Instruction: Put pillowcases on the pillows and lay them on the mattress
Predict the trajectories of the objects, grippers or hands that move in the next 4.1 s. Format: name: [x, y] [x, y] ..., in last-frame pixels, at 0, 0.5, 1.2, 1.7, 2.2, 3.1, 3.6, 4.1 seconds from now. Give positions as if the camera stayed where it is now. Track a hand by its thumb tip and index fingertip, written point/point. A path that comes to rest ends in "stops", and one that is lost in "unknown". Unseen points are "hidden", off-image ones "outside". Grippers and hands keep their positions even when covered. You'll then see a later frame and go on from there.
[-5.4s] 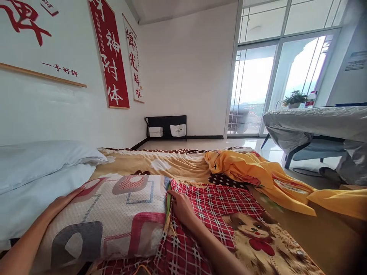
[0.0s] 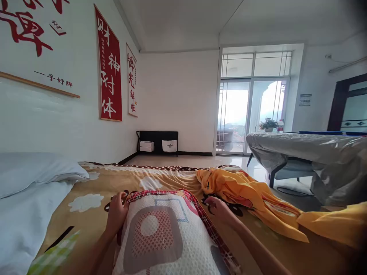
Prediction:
white pillow with gray and pink pattern: [165, 237] [167, 236] [174, 250] [180, 250] [188, 250] outside outside [164, 259]
red plaid pillowcase with bear print: [186, 196] [165, 191] [170, 190] [169, 174] [169, 156] [175, 154] [157, 167] [169, 168]
left hand: [129, 199]/[130, 197] [145, 191]/[146, 195] [139, 211]/[143, 222] unknown
right hand: [207, 208]/[205, 208] [193, 196]/[190, 194] [213, 214]/[208, 208] unknown

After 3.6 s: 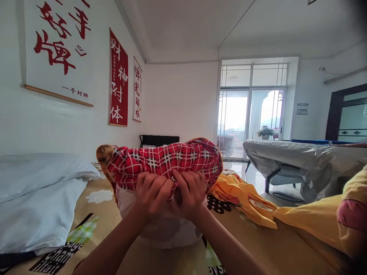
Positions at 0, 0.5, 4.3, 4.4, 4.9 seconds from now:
white pillow with gray and pink pattern: [167, 218] [167, 211] [212, 232] [211, 233] [214, 222]
red plaid pillowcase with bear print: [165, 162] [171, 165] [118, 215] [118, 215] [121, 212]
left hand: [168, 185]/[173, 182] [147, 173]/[152, 171] [96, 164]/[101, 166] [97, 164]/[102, 166] [163, 197]/[164, 193]
right hand: [175, 188]/[174, 167] [176, 191]/[172, 183] [181, 199]/[179, 202] [180, 199]/[179, 202] [177, 207]/[176, 188]

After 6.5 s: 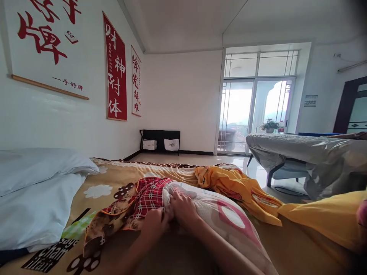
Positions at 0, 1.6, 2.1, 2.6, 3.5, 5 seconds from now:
white pillow with gray and pink pattern: [209, 214] hidden [198, 254] [197, 242] [197, 240] [190, 216]
red plaid pillowcase with bear print: [138, 205] hidden hidden [129, 192] [132, 199] [130, 213]

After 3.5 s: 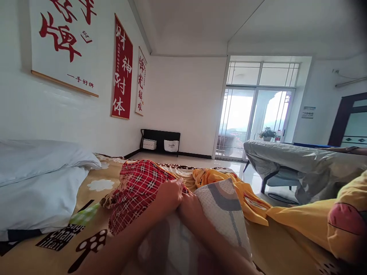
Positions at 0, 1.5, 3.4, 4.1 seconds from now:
white pillow with gray and pink pattern: [192, 229] [186, 210] [201, 218] [184, 219]
red plaid pillowcase with bear print: [138, 191] [133, 205] [139, 193] [140, 202]
left hand: [182, 184]/[181, 188] [164, 222]/[165, 231] [195, 190]/[194, 192] [145, 225]/[146, 224]
right hand: [178, 199]/[176, 202] [166, 203]/[163, 204] [185, 194]/[179, 193] [174, 247]/[170, 222]

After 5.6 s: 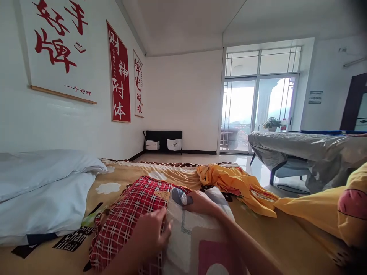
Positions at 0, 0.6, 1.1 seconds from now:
white pillow with gray and pink pattern: [189, 229] [188, 242] [180, 235]
red plaid pillowcase with bear print: [132, 218] [131, 212] [132, 204]
left hand: [170, 227]/[167, 225] [182, 190]/[181, 191] [167, 202]/[171, 196]
right hand: [185, 208]/[187, 208] [177, 213]/[172, 214] [189, 205]/[187, 200]

